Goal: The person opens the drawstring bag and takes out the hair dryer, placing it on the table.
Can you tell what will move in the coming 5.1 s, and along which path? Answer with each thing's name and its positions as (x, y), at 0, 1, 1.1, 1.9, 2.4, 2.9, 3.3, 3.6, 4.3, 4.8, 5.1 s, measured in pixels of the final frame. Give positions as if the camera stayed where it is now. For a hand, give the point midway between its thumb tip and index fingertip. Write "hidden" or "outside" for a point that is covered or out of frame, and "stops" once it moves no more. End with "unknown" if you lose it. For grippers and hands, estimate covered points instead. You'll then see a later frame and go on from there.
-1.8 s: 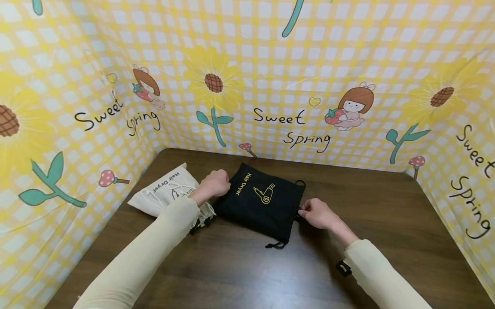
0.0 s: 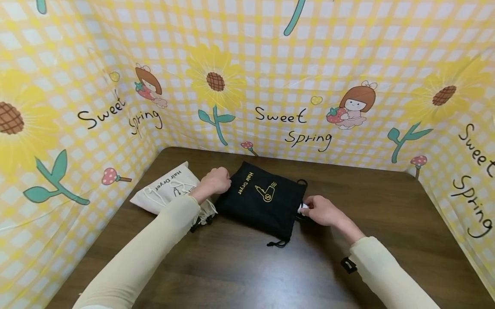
right hand: (293, 209) (295, 205) (294, 206) (293, 205) (293, 202) (294, 203) (296, 205) (298, 206) (302, 208) (305, 210) (307, 211)

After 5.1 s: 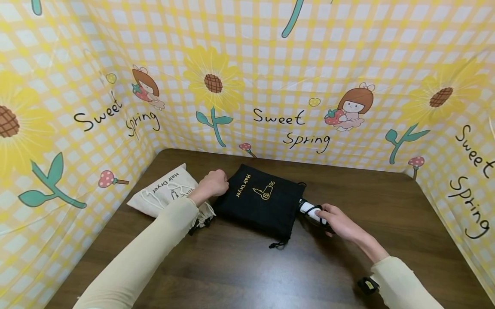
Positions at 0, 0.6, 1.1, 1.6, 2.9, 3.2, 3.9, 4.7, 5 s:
white hair dryer with black cord: (307, 208) (308, 207) (309, 207) (309, 205) (315, 197) (316, 195) (320, 191) (324, 189) (326, 188)
right hand: (305, 213) (309, 214) (312, 215) (314, 215) (324, 215) (327, 214) (331, 212) (335, 210) (338, 208)

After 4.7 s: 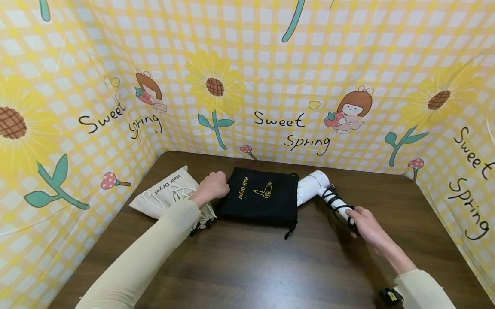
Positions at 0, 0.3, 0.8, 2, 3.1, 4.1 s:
white hair dryer with black cord: (324, 191) (327, 189) (332, 187) (341, 184) (353, 182) (365, 183)
left hand: (216, 187) (217, 188) (220, 187) (241, 203) (243, 207) (248, 209)
right hand: (335, 211) (339, 210) (344, 209) (352, 205) (359, 203) (369, 204)

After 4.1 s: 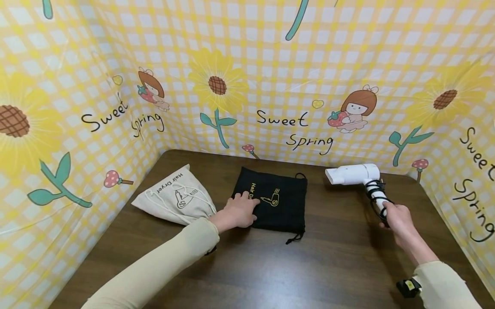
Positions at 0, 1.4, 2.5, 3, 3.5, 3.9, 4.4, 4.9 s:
black drawstring bag: (270, 201) (275, 202) stops
left hand: (250, 208) (255, 210) (255, 210) (258, 211) (259, 210) (254, 208) (241, 215) (238, 217)

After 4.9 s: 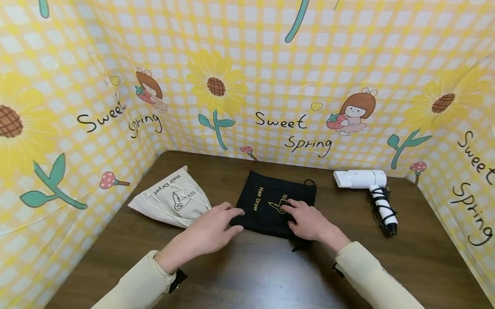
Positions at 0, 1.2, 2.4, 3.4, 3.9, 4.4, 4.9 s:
black drawstring bag: (278, 205) (283, 208) (300, 208) (315, 209) (320, 209) stops
right hand: (277, 214) (280, 216) (296, 217) (309, 219) (313, 221) stops

